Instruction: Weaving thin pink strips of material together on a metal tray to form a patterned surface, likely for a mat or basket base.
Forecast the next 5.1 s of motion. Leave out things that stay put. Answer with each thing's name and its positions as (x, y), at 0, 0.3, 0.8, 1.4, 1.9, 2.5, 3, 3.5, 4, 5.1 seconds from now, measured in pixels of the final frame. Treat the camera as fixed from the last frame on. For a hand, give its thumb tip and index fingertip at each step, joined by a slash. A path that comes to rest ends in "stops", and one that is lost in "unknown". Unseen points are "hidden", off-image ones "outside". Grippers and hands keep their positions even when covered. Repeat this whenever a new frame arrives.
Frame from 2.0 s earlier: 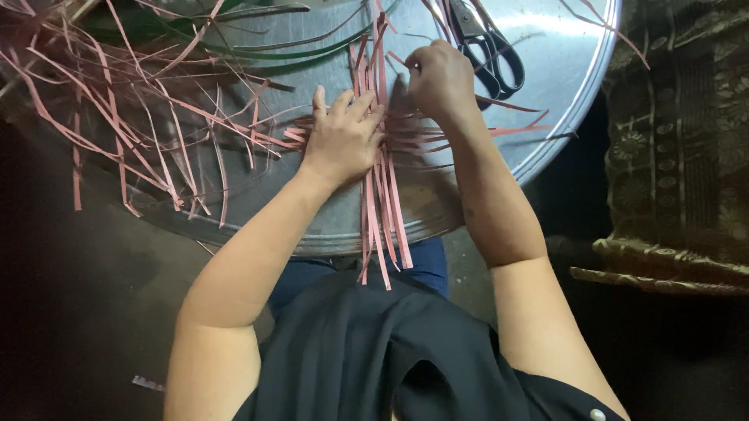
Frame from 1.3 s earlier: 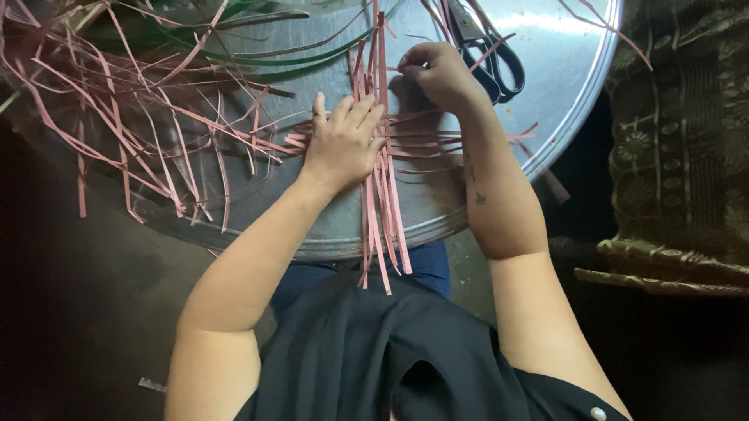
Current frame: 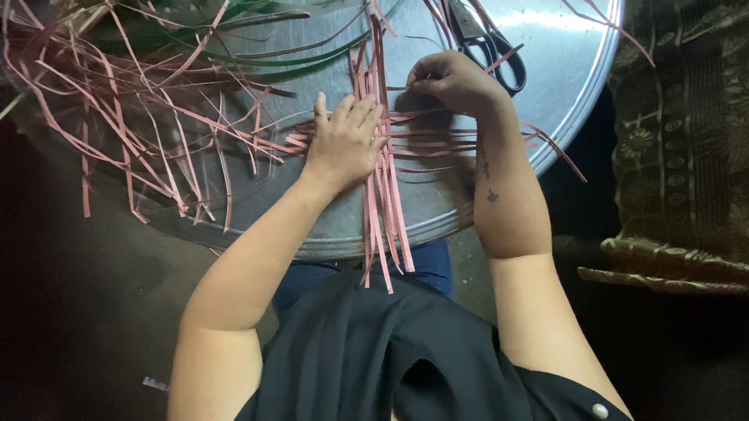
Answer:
single thin pink strip: (497, 113) (497, 107) (492, 108) (489, 113) (484, 115) (480, 121) (489, 114) (485, 96) (474, 86) (464, 90)
left hand: (386, 137)/(380, 107) (383, 140)/(382, 106) (380, 140)/(375, 120) (382, 127)/(381, 97) (378, 124)/(365, 92) (378, 126)/(365, 85) (388, 135)/(366, 73) (389, 136)/(367, 82) (389, 139)/(361, 87) (388, 132)/(362, 70)
right hand: (413, 86)/(409, 92) (403, 87)/(401, 91) (401, 91)/(403, 93) (399, 93)/(401, 92) (396, 94)/(399, 91) (396, 83)/(395, 85) (390, 83)/(390, 83) (398, 92)/(397, 78) (401, 90)/(403, 92) (402, 100)/(373, 89)

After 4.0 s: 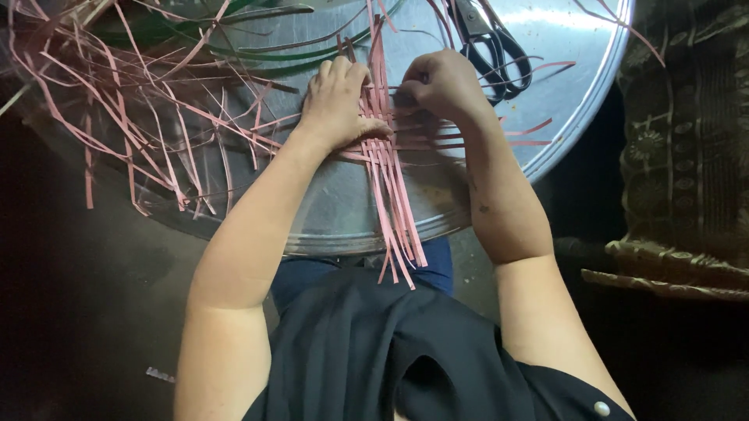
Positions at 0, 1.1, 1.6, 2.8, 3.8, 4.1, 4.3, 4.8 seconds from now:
left hand: (391, 136)/(364, 83) (390, 129)/(365, 67) (386, 126)/(360, 66) (388, 127)/(365, 76) (391, 125)/(358, 69) (393, 128)/(355, 57) (393, 126)/(364, 64) (390, 131)/(356, 42)
right hand: (404, 87)/(406, 90) (405, 97)/(376, 86) (386, 87)/(381, 87) stops

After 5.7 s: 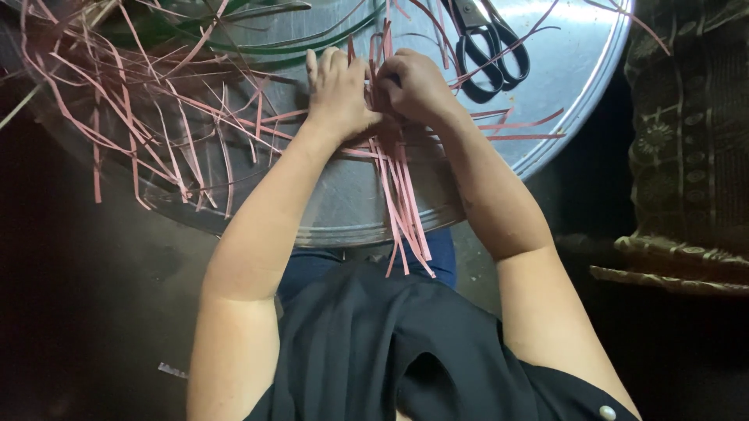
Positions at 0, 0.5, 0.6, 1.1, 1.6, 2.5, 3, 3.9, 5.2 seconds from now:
left hand: (383, 112)/(362, 72) (386, 119)/(346, 46) (390, 121)/(345, 46) (392, 120)/(355, 45) (375, 97)/(364, 53) (361, 46)/(364, 46) (372, 43)/(342, 36) (352, 45)/(356, 45) (357, 67)/(350, 66)

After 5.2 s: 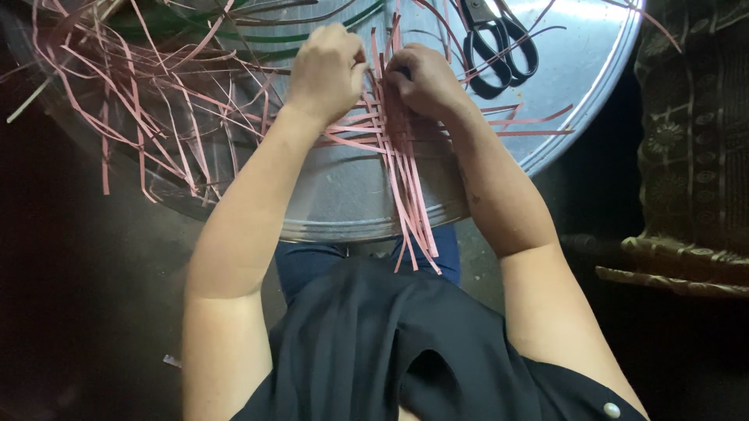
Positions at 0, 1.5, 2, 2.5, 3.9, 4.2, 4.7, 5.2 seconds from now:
single thin pink strip: (465, 77) (461, 78) (452, 72) (450, 74) (448, 73) (441, 75) (438, 76) (425, 73)
left hand: (362, 63)/(354, 62) (387, 120)/(366, 91) (392, 118)/(367, 80) (391, 120)/(368, 90) (391, 120)/(361, 74) (392, 121)/(370, 66) (394, 122)/(359, 70) (394, 123)/(366, 67)
right hand: (391, 75)/(388, 76) (388, 79)/(385, 80) (406, 75)/(408, 70) (414, 80)/(411, 82) (429, 78)/(415, 78) (415, 82)/(405, 83) (432, 81)/(411, 78) (409, 72)/(401, 68)

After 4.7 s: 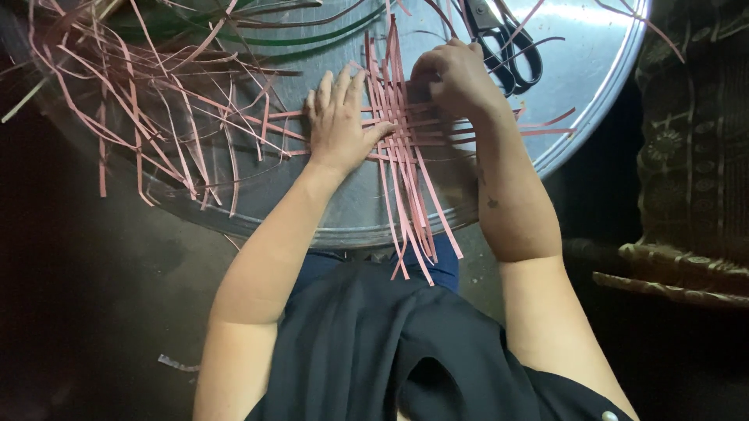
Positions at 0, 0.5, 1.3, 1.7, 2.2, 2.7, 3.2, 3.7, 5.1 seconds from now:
single thin pink strip: (442, 78) (429, 75) (415, 78) (410, 82) (406, 84) (401, 85) (401, 86) (395, 89) (397, 91)
left hand: (397, 124)/(362, 72) (397, 125)/(370, 69) (395, 124)/(369, 80) (394, 123)/(368, 86) (393, 123)/(368, 86) (392, 123)/(370, 86) (394, 123)/(368, 88) (392, 121)/(369, 85) (378, 123)/(368, 108)
right hand: (436, 84)/(414, 80) (413, 74)/(405, 70) (424, 78)/(416, 79) (433, 77)/(430, 78) (426, 77)/(426, 80) (407, 85)/(419, 78) (423, 76)/(422, 71) (423, 87)/(409, 85) (394, 111)/(395, 105)

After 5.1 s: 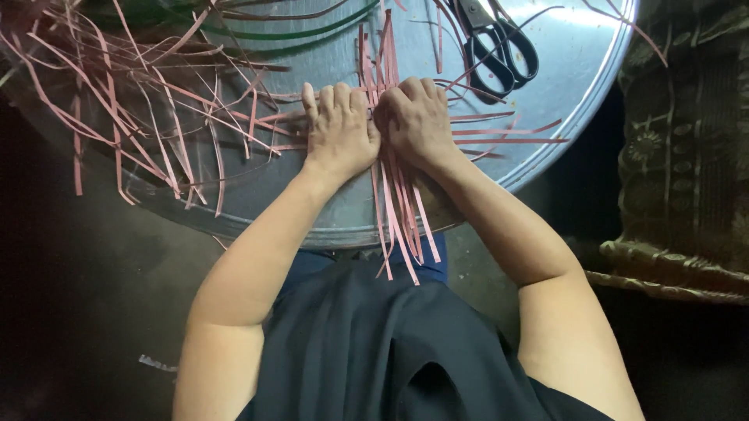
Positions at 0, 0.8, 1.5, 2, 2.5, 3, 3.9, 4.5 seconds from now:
left hand: (369, 124)/(358, 107) (372, 123)/(361, 112) (378, 108)/(363, 85) (377, 109)/(364, 97) (377, 105)/(368, 108) (376, 108)/(367, 110) (377, 131)/(388, 125) (367, 161)/(380, 133)
right hand: (385, 111)/(386, 105) (401, 108)/(400, 98) (397, 118)/(389, 85) (397, 120)/(391, 89) (399, 116)/(396, 103) (396, 109)/(394, 106) (410, 172)/(404, 142) (414, 163)/(406, 147)

